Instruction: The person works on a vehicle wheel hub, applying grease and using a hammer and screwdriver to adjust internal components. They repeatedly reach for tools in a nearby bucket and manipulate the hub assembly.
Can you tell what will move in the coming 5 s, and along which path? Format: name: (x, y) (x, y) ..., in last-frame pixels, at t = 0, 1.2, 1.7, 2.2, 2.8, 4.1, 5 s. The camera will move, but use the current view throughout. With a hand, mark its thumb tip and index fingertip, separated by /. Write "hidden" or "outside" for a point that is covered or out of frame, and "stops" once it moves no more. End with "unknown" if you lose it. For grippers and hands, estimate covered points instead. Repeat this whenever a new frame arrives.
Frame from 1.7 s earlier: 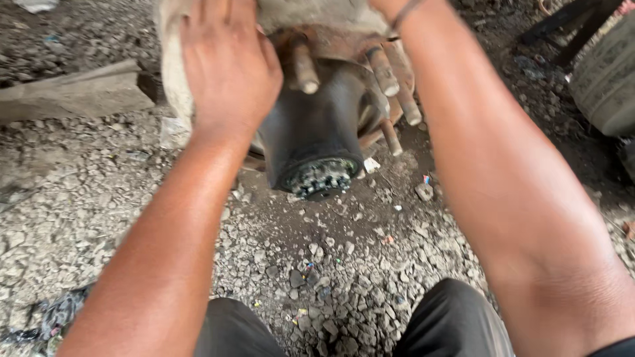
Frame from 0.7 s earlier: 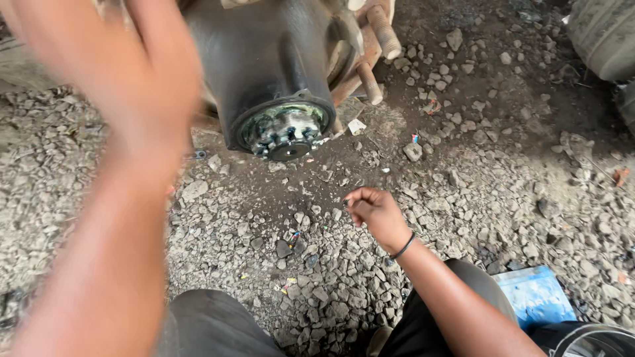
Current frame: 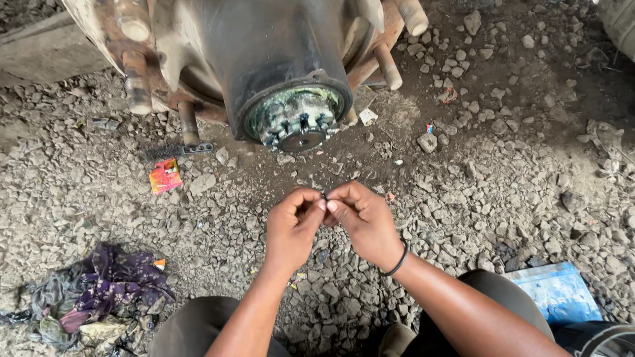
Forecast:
small dark metal locking pin: (323, 197) (337, 204) (321, 147) (320, 144) (322, 148) (315, 135) (307, 130)
left hand: (319, 206)/(320, 204) (283, 186)/(298, 184) (281, 181)/(238, 146) (290, 184)/(244, 149) (317, 155)/(263, 97) (303, 152)/(256, 98) (299, 147)/(253, 93)
right hand: (329, 205)/(327, 202) (342, 215)/(343, 209) (324, 154)/(327, 148) (321, 154)/(324, 148) (322, 156)/(327, 150) (316, 141)/(329, 134) (313, 134)/(312, 127)

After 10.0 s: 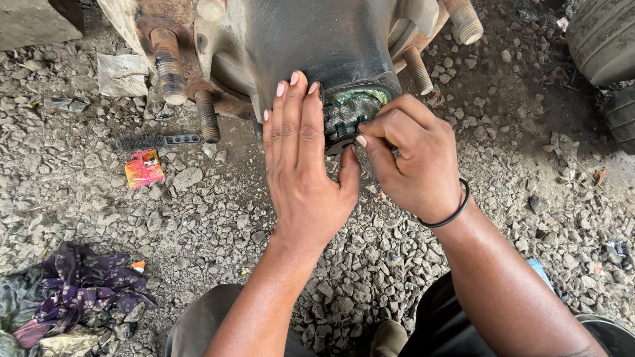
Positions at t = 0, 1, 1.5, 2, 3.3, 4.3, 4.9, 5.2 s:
small dark metal locking pin: (358, 133) (358, 134) (358, 132) (358, 134) (386, 173) (372, 206) (376, 196) (378, 192)
left hand: (344, 147)/(311, 88) (345, 146)/(313, 86) (343, 146)/(312, 86) (342, 149)/(311, 85) (331, 160)/(312, 94) (365, 215)/(358, 205) (355, 182)/(350, 126) (346, 181)/(343, 134)
right hand: (364, 135)/(367, 133) (366, 137)/(369, 135) (366, 136)/(372, 135) (366, 135)/(370, 133) (394, 176)/(389, 170) (390, 201)/(382, 202) (392, 192)/(383, 191) (390, 190)/(383, 189)

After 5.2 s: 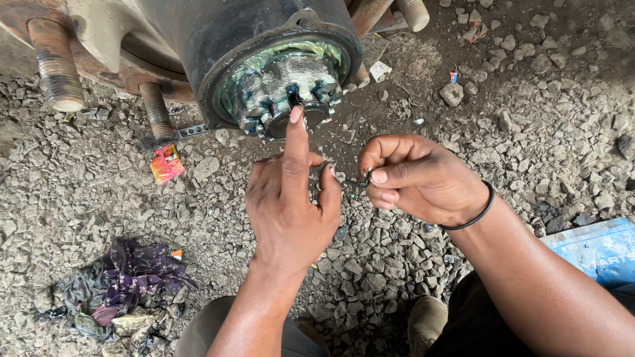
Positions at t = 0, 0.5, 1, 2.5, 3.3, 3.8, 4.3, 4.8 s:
small dark metal locking pin: (363, 178) (374, 167) (368, 164) (312, 126) (319, 120) (343, 153) (321, 159) (320, 139)
left hand: (324, 169)/(292, 116) (320, 179)/(314, 185) (317, 178)/(300, 142) (309, 151)/(241, 103) (306, 157)/(247, 106) (299, 170)/(258, 119) (302, 182)/(258, 125) (309, 177)/(261, 122)
right hand: (378, 174)/(370, 174) (387, 163)/(381, 159) (386, 160)/(379, 156) (319, 132)/(320, 119) (331, 124)/(331, 122) (353, 163)/(355, 154) (332, 169)/(335, 159) (332, 148)/(334, 135)

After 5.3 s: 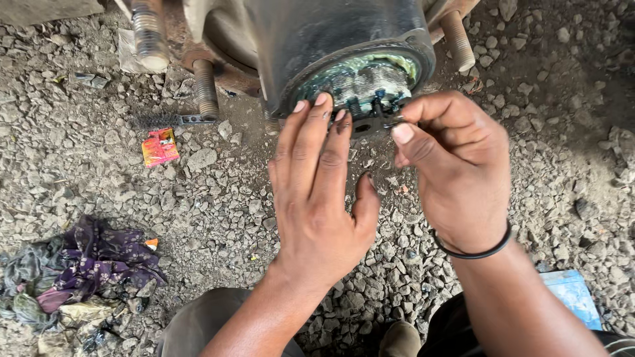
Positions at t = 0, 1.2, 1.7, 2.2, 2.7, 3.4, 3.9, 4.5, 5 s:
small dark metal locking pin: (391, 121) (385, 125) (384, 118) (377, 115) (380, 115) (382, 115) (379, 118) (387, 120) (380, 118)
right hand: (399, 127)/(402, 123) (394, 133)/(398, 124) (393, 121)/(399, 110) (386, 117)/(396, 112) (388, 115)/(395, 109) (388, 111)/(398, 109) (389, 114)/(394, 114) (391, 117)/(401, 113) (381, 116)/(391, 115)

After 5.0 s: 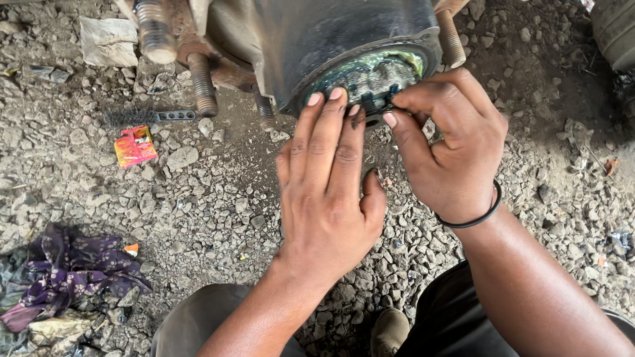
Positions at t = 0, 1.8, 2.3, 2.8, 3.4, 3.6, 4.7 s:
hammer with orange handle: hidden outside outside (575, 330) (370, 193) (392, 181) (376, 173)
black tool bucket: (621, 329) outside (592, 292) stops
right hand: (388, 105)/(400, 103) (525, 343)/(529, 348) outside (557, 322)/(548, 317) (376, 203)/(364, 185) (368, 198)/(367, 183) (361, 187)/(364, 168)

